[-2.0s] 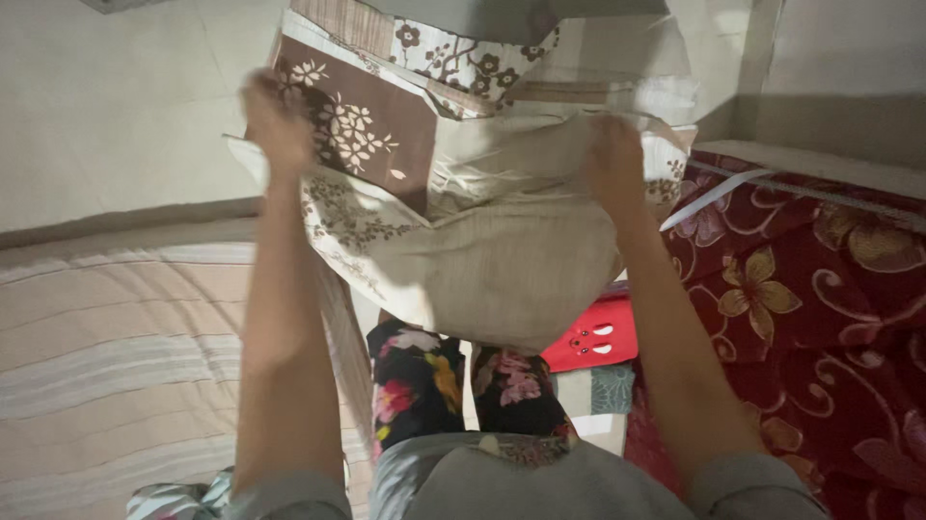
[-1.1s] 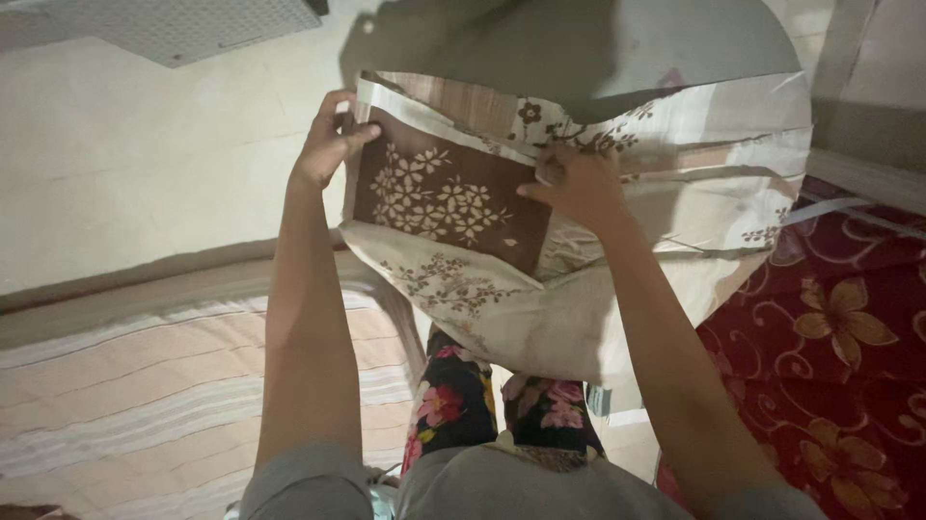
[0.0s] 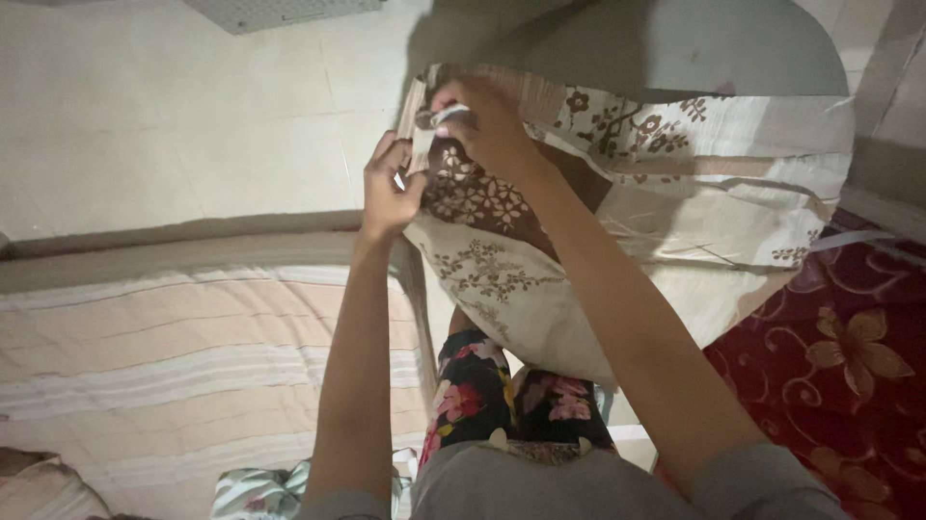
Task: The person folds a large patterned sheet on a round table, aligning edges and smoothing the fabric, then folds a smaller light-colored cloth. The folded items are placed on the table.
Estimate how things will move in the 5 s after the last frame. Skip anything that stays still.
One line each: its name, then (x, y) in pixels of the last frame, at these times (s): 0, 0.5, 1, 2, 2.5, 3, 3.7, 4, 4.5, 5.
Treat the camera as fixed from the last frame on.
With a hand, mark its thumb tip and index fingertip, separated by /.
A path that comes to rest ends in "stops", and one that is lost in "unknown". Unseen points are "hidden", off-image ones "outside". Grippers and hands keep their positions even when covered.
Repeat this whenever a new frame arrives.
beige and brown floral patterned sheet: (600, 209) (604, 210) (607, 209) (614, 214) (597, 189) (617, 185) (612, 193) (612, 228) (547, 291) (516, 296)
left hand: (413, 172)/(416, 160) (418, 138)/(390, 119) (407, 131)/(393, 110) (436, 189)/(449, 186) (417, 140)/(394, 116) (446, 93)/(437, 76) (458, 200)/(462, 199) (460, 193)/(458, 185) (441, 318)/(447, 289) (393, 339)/(402, 322)
right hand: (442, 126)/(434, 109) (433, 150)/(429, 131) (438, 157)/(425, 150) (509, 158)/(504, 157) (489, 140)/(497, 111) (457, 54)/(474, 37) (490, 93)/(496, 87) (498, 172)/(496, 164) (559, 272)/(533, 268) (587, 252)/(590, 258)

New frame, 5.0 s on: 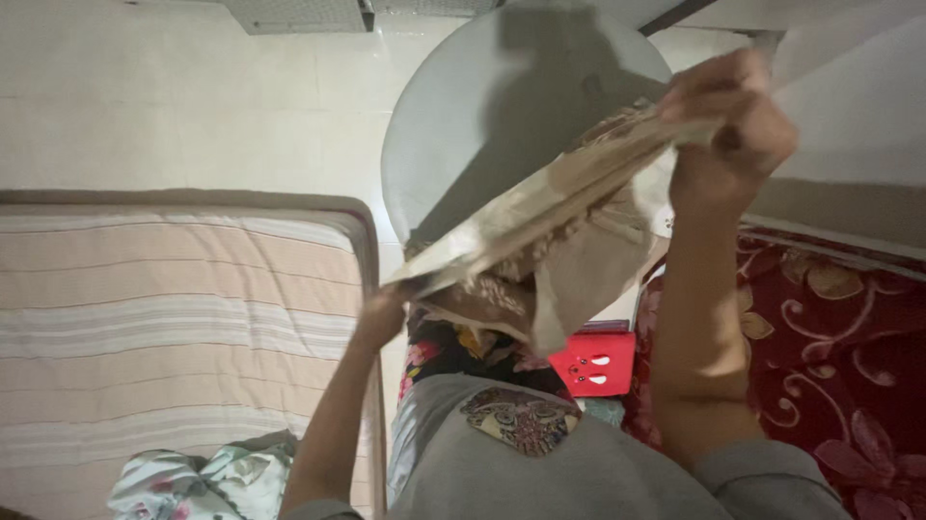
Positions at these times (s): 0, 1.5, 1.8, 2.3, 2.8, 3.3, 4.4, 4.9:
beige and brown floral patterned sheet: (557, 224) (635, 183) (635, 179) (562, 192) (542, 203) (546, 204) (599, 191) (582, 191)
left hand: (401, 300)/(413, 283) (466, 93)/(456, 78) (431, 89)/(435, 83) (194, 115)/(196, 103) (104, 144)/(110, 132) (199, 188)/(186, 192) (483, 149)/(483, 141) (481, 122)/(483, 96)
right hand: (678, 107)/(678, 116) (491, 84)/(484, 69) (551, 107)/(566, 96) (659, 203)/(658, 180) (696, 205)/(703, 187) (712, 189)/(707, 172) (758, 175)/(766, 158) unknown

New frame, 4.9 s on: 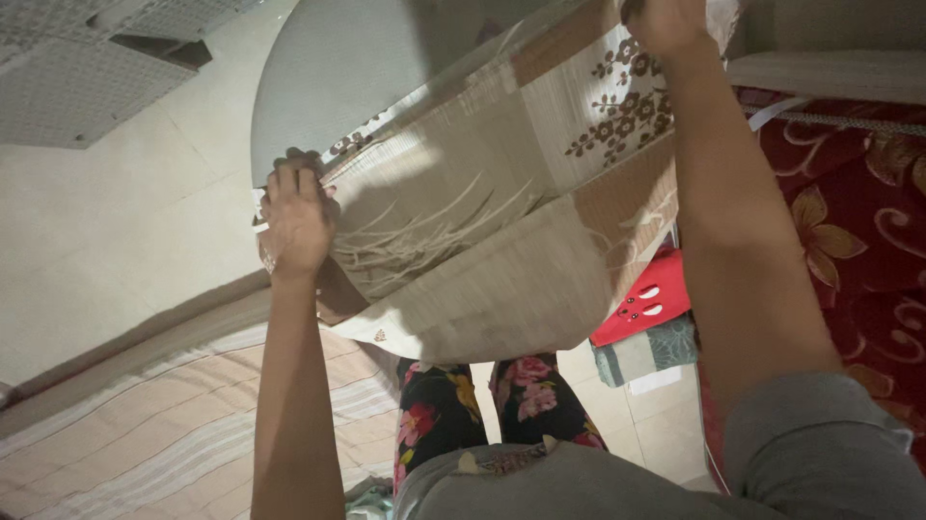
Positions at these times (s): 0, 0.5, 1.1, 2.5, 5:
beige and brown floral patterned sheet: (485, 202) (482, 199) (486, 204) (472, 231) (398, 178)
left hand: (327, 199)/(310, 171) (351, 201)/(335, 171) (337, 200)/(339, 180) (174, 311)/(163, 304) outside

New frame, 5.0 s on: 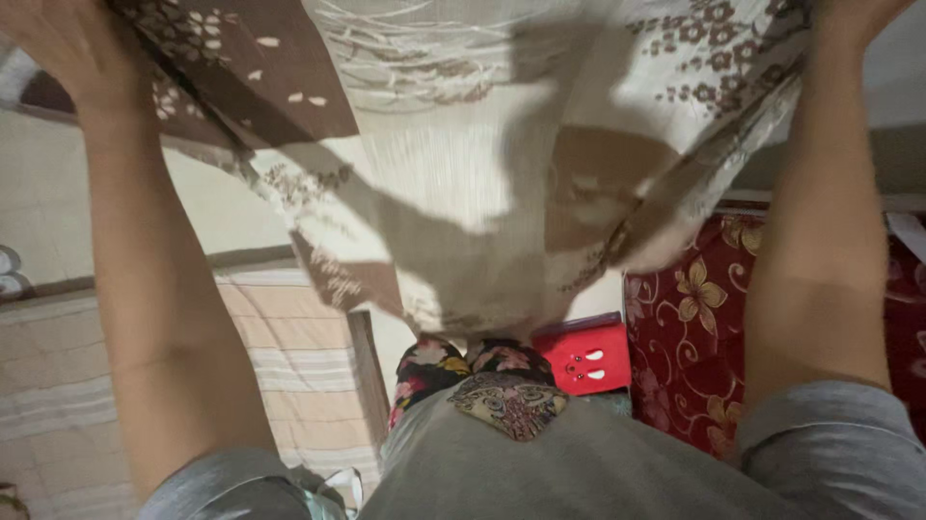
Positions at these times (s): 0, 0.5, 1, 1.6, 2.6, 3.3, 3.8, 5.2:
beige and brown floral patterned sheet: (456, 130) (463, 141) (471, 153) (516, 222) (516, 257) (516, 265) (504, 213) (510, 238)

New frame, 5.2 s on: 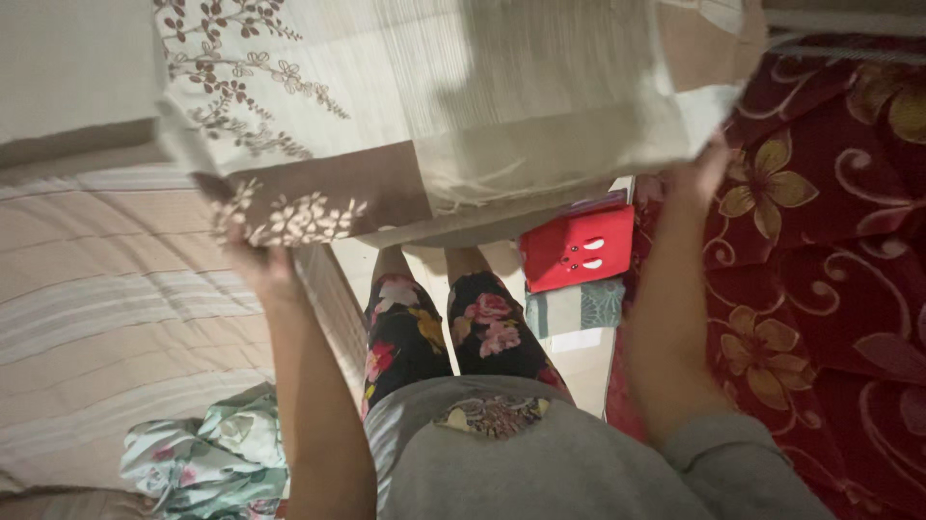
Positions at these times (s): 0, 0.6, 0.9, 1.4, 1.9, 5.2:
beige and brown floral patterned sheet: (463, 94) (461, 86) (456, 83) (426, 63) (426, 48) (434, 62)
left hand: (240, 213)/(243, 185) (264, 229)/(269, 211) (266, 231)/(273, 211) (293, 214)/(316, 206) (255, 236)/(273, 213) (220, 210)/(235, 201)
right hand: (715, 129)/(701, 114) (688, 172)/(685, 156) (677, 169)/(672, 157) (470, 83)/(456, 41) outside outside

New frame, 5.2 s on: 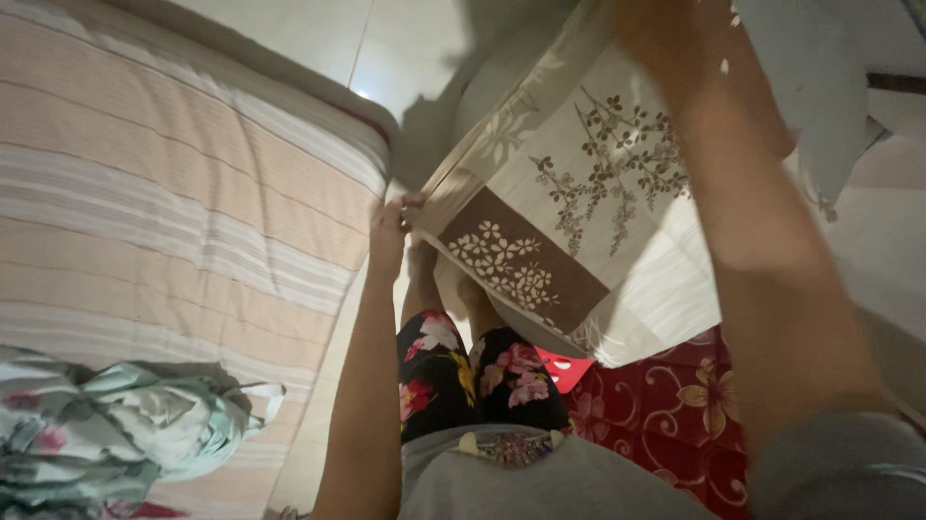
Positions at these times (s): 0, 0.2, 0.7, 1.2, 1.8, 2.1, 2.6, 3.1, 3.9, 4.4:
beige and brown floral patterned sheet: (629, 195) (658, 178) (654, 180) (661, 179) (665, 197) (630, 204) (586, 193) (557, 198) (666, 198) (715, 187)
left hand: (404, 201)/(417, 200) (418, 200)/(411, 190) (426, 204)/(422, 203) (421, 217)/(421, 206) (419, 219)/(412, 213) (389, 211)/(384, 210) (419, 212)/(430, 204) (266, 203)/(303, 211) (487, 146)/(498, 102) (393, 156)/(405, 95)
right hand: (592, 26)/(582, 25) (492, 120)/(482, 120) (440, 198)/(438, 192) (422, 197)/(421, 190) (437, 209)/(449, 183) (610, 273)/(634, 266) (632, 332)/(626, 312) (644, 350)/(643, 334) (741, 313)/(748, 304) (813, 347)/(824, 333)

